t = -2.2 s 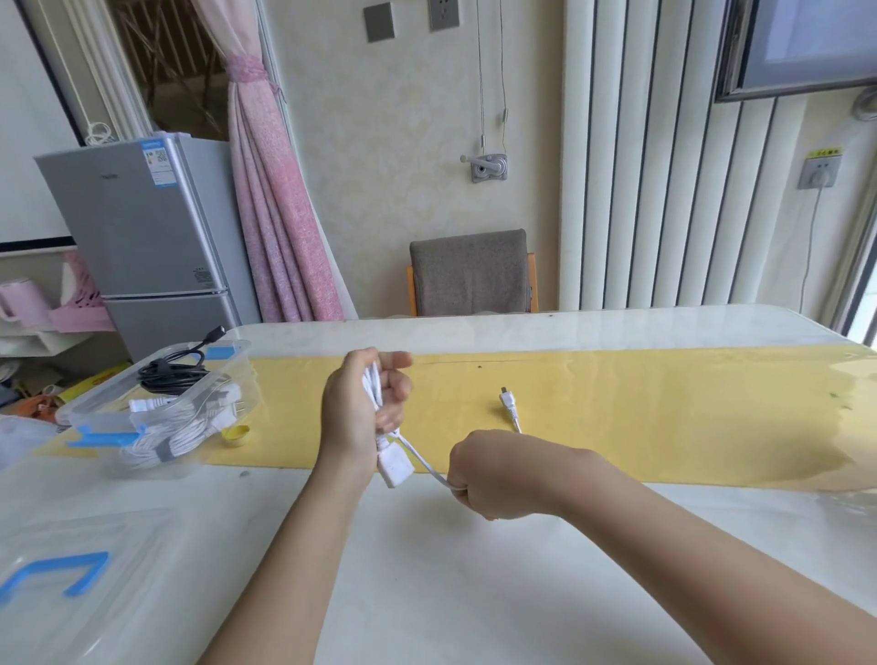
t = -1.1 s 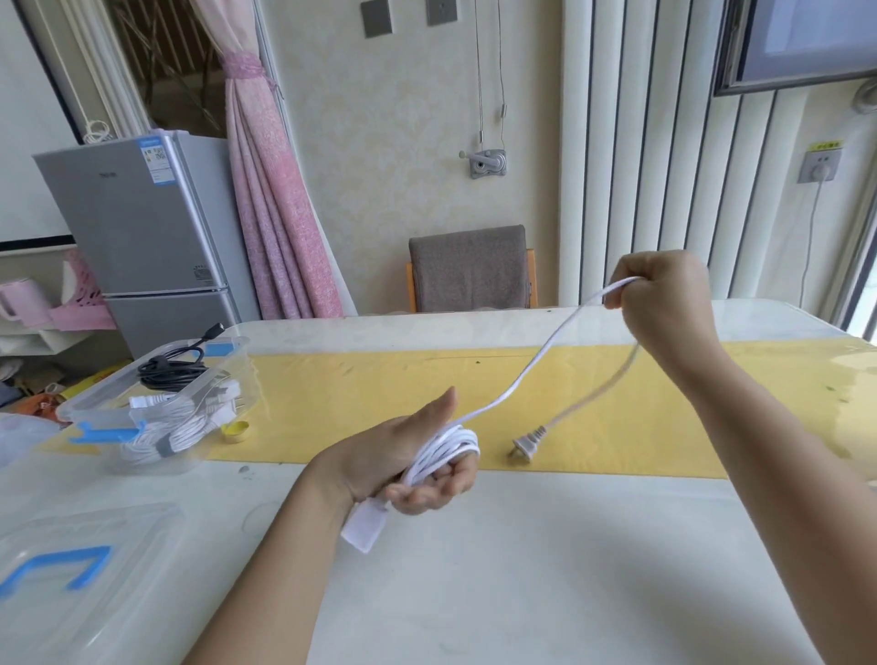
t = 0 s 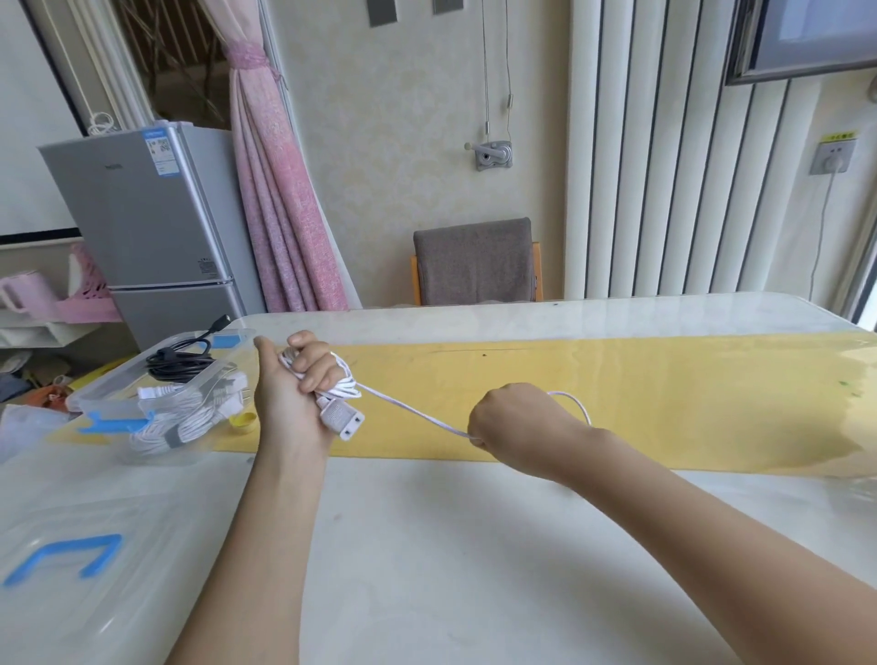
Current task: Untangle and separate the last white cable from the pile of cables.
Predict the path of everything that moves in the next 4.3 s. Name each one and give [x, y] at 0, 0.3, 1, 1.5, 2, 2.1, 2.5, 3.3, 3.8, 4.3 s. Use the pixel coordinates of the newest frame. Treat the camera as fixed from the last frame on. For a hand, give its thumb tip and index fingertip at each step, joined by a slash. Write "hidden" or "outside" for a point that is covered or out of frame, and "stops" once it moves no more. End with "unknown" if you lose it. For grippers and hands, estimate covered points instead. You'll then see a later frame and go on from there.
white extension cable: [333, 385] [361, 417] [430, 460] [427, 427] [375, 375] [363, 372] [352, 376] [446, 473] [442, 460] [460, 417]
left hand: [265, 332]/[300, 346] [329, 313]/[366, 362] [468, 391]/[454, 484] [450, 350]/[426, 417] [366, 320]/[364, 341] [343, 323]/[351, 334] [313, 305]/[373, 330] [450, 347]/[497, 464] [489, 433]/[470, 442] [482, 385]/[482, 408]
right hand: [491, 417]/[498, 437] [468, 426]/[479, 446] [586, 320]/[570, 326] [572, 322]/[559, 296] [542, 388]/[531, 370] [530, 412]/[508, 407] [459, 468]/[447, 495] [462, 442]/[478, 447] [427, 398]/[426, 399] [445, 340]/[466, 368]

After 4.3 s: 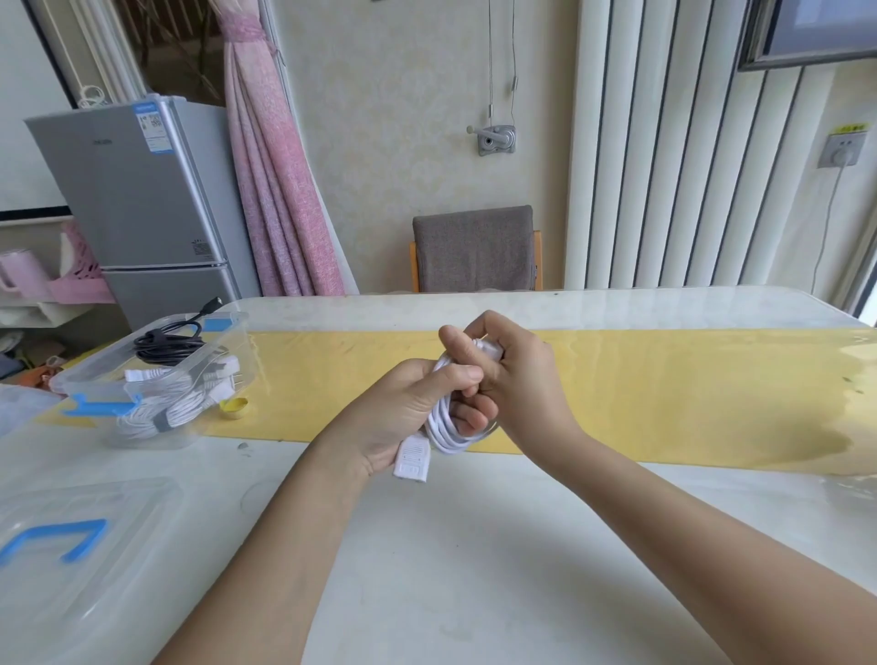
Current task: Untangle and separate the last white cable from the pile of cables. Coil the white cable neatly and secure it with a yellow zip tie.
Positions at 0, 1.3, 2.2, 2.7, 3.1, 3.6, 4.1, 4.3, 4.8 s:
white extension cable: [455, 409] [223, 351] [273, 369] [345, 396] [348, 396] [335, 371] [353, 377] [345, 377] [375, 358]
yellow cable tie: [233, 407] [233, 407] [335, 395] [353, 380] [356, 387] [348, 382] [354, 378] [384, 425] [390, 420]
left hand: [479, 376]/[478, 399] [197, 305]/[219, 347] [256, 327]/[267, 367] [332, 352]/[341, 393] [366, 358]/[356, 400] [337, 359]/[336, 377] [344, 350]/[341, 393] [324, 358]/[334, 390] [361, 365]/[367, 379]
right hand: [442, 328]/[463, 357] [313, 417]/[307, 402] [330, 408]/[343, 402] [367, 384]/[358, 380] [368, 386]/[352, 381] [366, 379]/[369, 401] [358, 388]/[355, 405] [365, 397]/[369, 422] [365, 386]/[382, 402]

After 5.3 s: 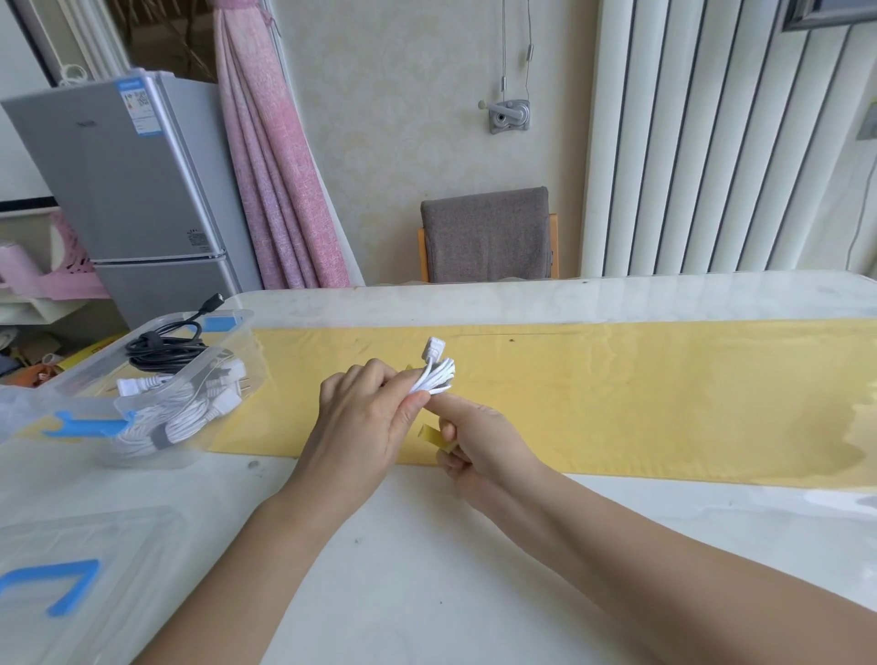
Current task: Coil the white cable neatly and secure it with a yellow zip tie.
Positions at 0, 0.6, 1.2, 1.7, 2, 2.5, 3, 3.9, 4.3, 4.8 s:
white extension cable: [433, 374] [421, 394] [427, 392] [424, 387] [398, 394] [376, 393] [379, 392] [400, 387] [414, 400] [420, 402]
yellow cable tie: [433, 437] [424, 445] [444, 438] [440, 434] [410, 393] [396, 385] [402, 371] [407, 365] [415, 368] [423, 359]
left hand: [423, 383]/[424, 378] [408, 378]/[406, 324] [464, 426]/[423, 350] [419, 396]/[428, 367] [393, 382]/[414, 372] [361, 374]/[360, 363] [368, 371]/[367, 352] [404, 383]/[394, 357] [419, 397]/[431, 359] [421, 406]/[422, 361]
right hand: [416, 402]/[425, 411] [406, 403]/[422, 414] [415, 398]/[407, 401] [415, 398]/[413, 410] [399, 394]/[395, 398] [409, 403]/[413, 380] [407, 399]/[418, 391] [416, 381]/[421, 391] [424, 376]/[410, 372] [432, 370]/[419, 366]

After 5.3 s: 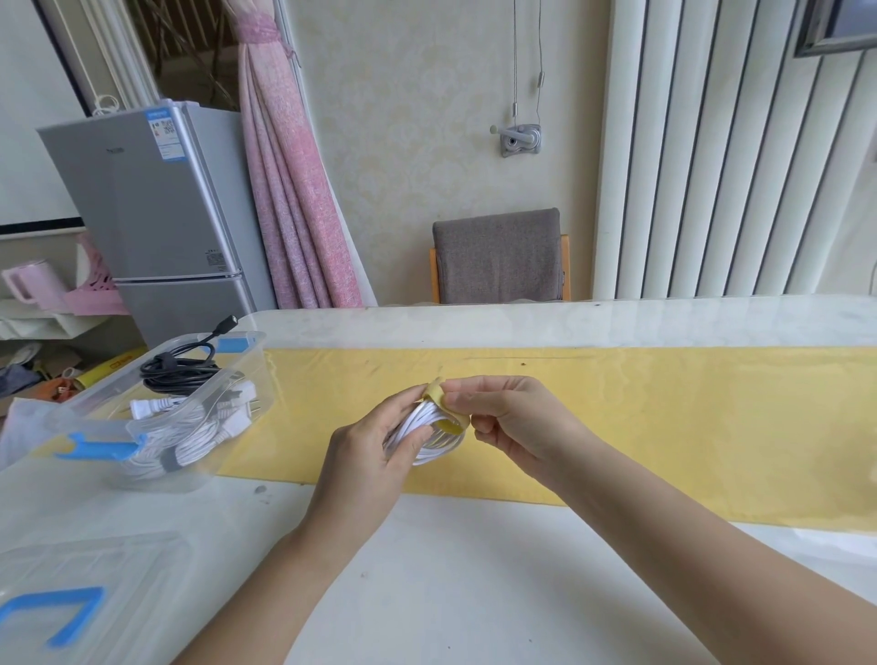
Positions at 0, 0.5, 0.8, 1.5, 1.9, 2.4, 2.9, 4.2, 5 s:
white extension cable: [426, 429] [431, 433] [431, 429] [411, 443] [405, 441] [425, 445] [457, 487] [426, 464] [431, 464]
yellow cable tie: [437, 398] [439, 398] [439, 406] [411, 405] [400, 413] [423, 378] [445, 403] [421, 383] [432, 380]
left hand: [427, 427]/[428, 382] [431, 439]/[432, 393] [425, 430]/[436, 404] [403, 412]/[425, 412] [388, 416]/[416, 407] [423, 422]/[426, 427] [464, 448]/[468, 473] [421, 422]/[437, 428] [434, 415]/[436, 448]
right hand: [442, 405]/[434, 398] [443, 395]/[438, 395] [441, 403]/[435, 405] [421, 412]/[416, 411] [410, 429]/[408, 429] [423, 375]/[430, 378] [441, 372]/[443, 375] [413, 398]/[428, 411] [423, 382]/[435, 402]

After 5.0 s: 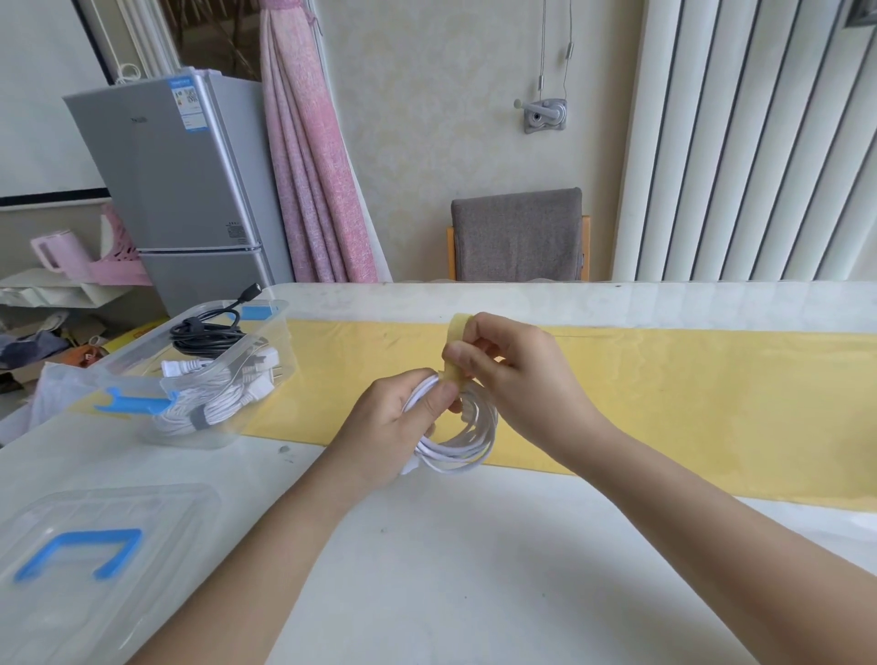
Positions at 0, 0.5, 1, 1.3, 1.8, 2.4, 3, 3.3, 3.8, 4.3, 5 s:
white extension cable: [452, 428] [455, 427] [450, 421] [451, 421] [459, 431] [434, 420] [428, 414] [440, 420] [454, 419] [433, 406] [349, 324]
yellow cable tie: [455, 347] [451, 370] [446, 370] [451, 380] [459, 391] [428, 377] [421, 370] [428, 376] [439, 370] [426, 353] [355, 278]
left hand: [456, 380]/[457, 413] [461, 394]/[447, 422] [465, 387]/[420, 416] [460, 398]/[429, 409] [473, 403]/[424, 426] [435, 371]/[423, 401] [422, 360]/[424, 388] [434, 371]/[425, 390] [444, 377]/[437, 396] [431, 362]/[428, 379] [357, 321]/[356, 299]
right hand: [447, 348]/[458, 368] [442, 362]/[456, 380] [438, 358]/[446, 374] [443, 373]/[457, 383] [452, 367]/[450, 392] [427, 380]/[432, 378] [426, 375]/[435, 381] [434, 377]/[437, 378] [445, 370]/[464, 370] [439, 362]/[430, 350] [376, 277]/[377, 307]

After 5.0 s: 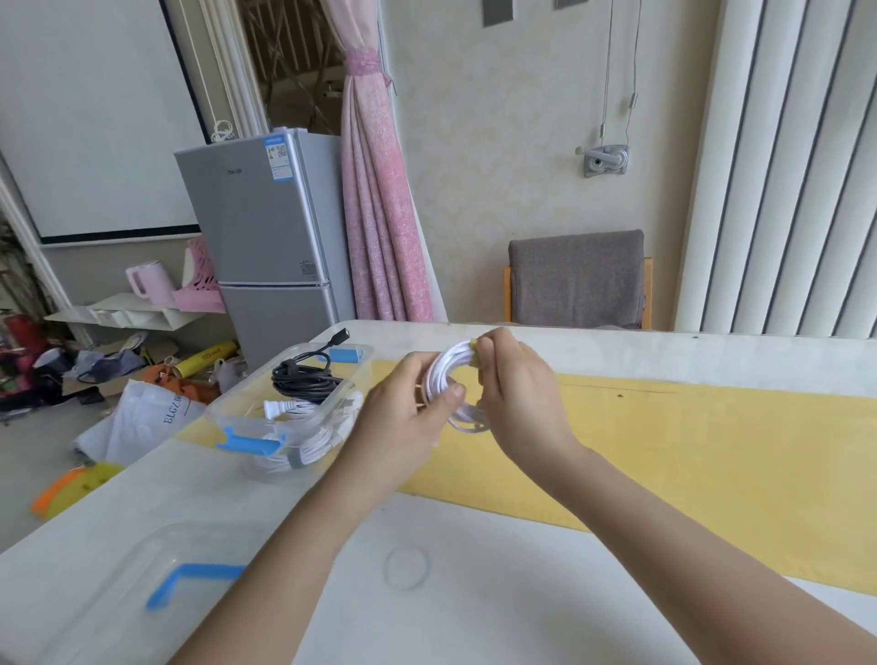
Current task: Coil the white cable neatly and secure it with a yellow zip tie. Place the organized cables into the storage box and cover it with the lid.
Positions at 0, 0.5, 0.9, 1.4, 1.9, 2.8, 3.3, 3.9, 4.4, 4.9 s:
white extension cable: [456, 385] [391, 325] [387, 334] [310, 343] [292, 404] stops
yellow cable tie: [476, 348] [401, 310] [394, 320] [316, 326] [300, 352] [269, 403] [269, 403] hidden hidden hidden
clear lid with blue handle: [185, 594] [185, 594] [185, 594] [185, 594] [185, 594] [205, 598] [181, 535] [278, 365] [302, 381] [302, 384]
coiled black cable: [306, 378] [317, 387] [318, 391] [285, 381] stops
left hand: [466, 383]/[462, 361] [356, 366]/[327, 326] [339, 363]/[350, 342] [259, 354]/[287, 354] [240, 382]/[267, 376] [174, 559]/[117, 577] [166, 480]/[125, 482] [240, 367]/[227, 378] [259, 379]/[250, 392] [259, 396]/[247, 417]
right hand: [483, 341]/[480, 368] [422, 303]/[404, 324] [415, 313]/[394, 328] [336, 317]/[324, 338] [289, 380]/[288, 374] [285, 534]/[323, 501] [240, 506]/[259, 517] [303, 366]/[318, 391] [350, 346]/[372, 347] [365, 352]/[365, 349]

